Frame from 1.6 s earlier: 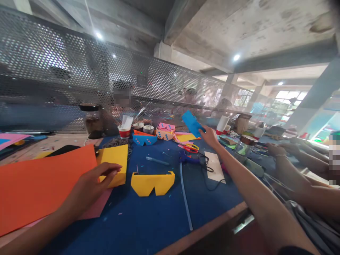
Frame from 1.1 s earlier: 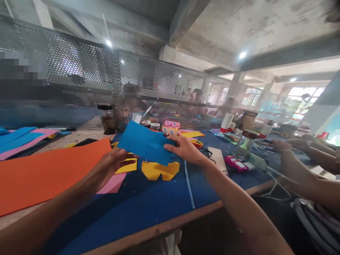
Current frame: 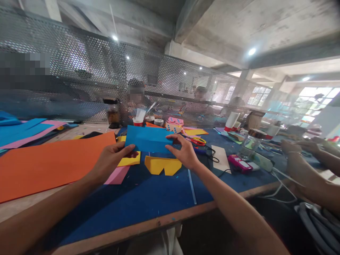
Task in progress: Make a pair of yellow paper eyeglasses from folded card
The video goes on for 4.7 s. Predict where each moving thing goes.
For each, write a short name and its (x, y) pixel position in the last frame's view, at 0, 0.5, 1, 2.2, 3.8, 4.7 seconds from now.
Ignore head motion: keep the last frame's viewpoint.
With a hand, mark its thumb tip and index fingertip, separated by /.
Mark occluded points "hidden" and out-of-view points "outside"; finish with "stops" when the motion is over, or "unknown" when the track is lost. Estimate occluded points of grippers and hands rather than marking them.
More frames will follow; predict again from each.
blue card sheet: (150, 140) (150, 140) (150, 140) (149, 143) (143, 196) (141, 198)
left hand: (138, 145)/(136, 150) (139, 145)/(138, 150) (136, 142)/(136, 140) (134, 142)/(136, 143) (114, 212)/(117, 207) (119, 207)/(112, 208)
right hand: (166, 146)/(166, 138) (167, 143)/(165, 141) (168, 141)/(166, 140) (168, 142)/(165, 142) (166, 194)/(173, 198) (166, 189)/(173, 193)

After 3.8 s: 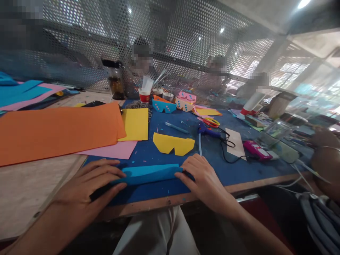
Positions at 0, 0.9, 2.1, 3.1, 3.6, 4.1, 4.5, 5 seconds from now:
left hand: (122, 186)/(125, 181) (127, 181)/(120, 181) (126, 174)/(115, 175) unknown
right hand: (175, 174)/(182, 178) (175, 169)/(183, 174) (178, 168)/(182, 174) (180, 169)/(182, 175) (180, 170)/(180, 171) (176, 171)/(173, 173) stops

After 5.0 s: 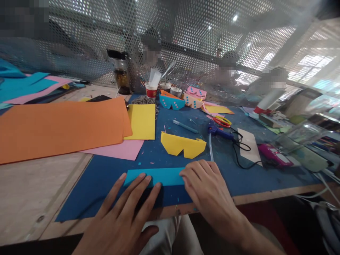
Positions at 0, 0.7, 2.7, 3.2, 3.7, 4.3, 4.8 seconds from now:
blue card sheet: (156, 177) (157, 177) (158, 178) (158, 178) (158, 178) (160, 177) (162, 179)
right hand: (186, 175)/(182, 179) (167, 197)/(161, 188) (193, 194)/(182, 188) (197, 193)/(185, 188) (196, 194)/(185, 189) (192, 191)/(186, 192) (192, 185)/(190, 187)

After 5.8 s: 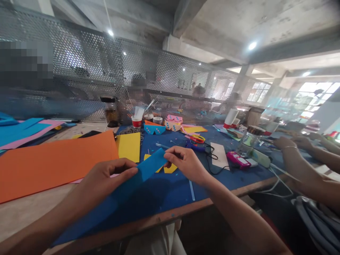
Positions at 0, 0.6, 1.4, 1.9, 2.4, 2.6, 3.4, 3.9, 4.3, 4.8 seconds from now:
blue card sheet: (141, 174) (131, 158) (127, 158) (127, 158) (135, 143) (143, 142) (138, 156) (138, 160) (143, 167) (153, 145)
red and yellow scissors: (195, 138) (195, 138) (194, 138) (203, 128) (177, 123) (173, 124) (168, 132) (174, 133) (174, 133) (177, 133)
left hand: (139, 167)/(137, 174) (135, 151)/(129, 157) (132, 149)/(127, 159) (132, 150)/(127, 159) (134, 143)/(133, 145) (134, 148)/(140, 147) (154, 146)/(146, 152) (150, 136)/(151, 150) (156, 154)/(154, 161) (147, 140)/(141, 145)
right hand: (162, 156)/(163, 159) (174, 134)/(172, 138) (195, 138)/(196, 135) (200, 130)/(203, 130) (166, 122)/(170, 137) (159, 126)/(165, 136) (154, 144)/(163, 141) (157, 142)/(165, 140) (156, 146)/(164, 142) (164, 135)/(166, 143)

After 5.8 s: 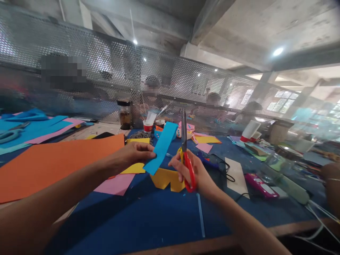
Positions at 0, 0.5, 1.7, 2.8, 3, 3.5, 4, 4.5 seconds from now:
blue card sheet: (161, 148) (145, 152) (146, 161) (149, 161) stops
red and yellow scissors: (185, 154) hidden (166, 195) (163, 198) stops
left hand: (159, 156)/(154, 157) (139, 156)/(132, 154) (140, 163)/(140, 161) (143, 167)/(142, 164) stops

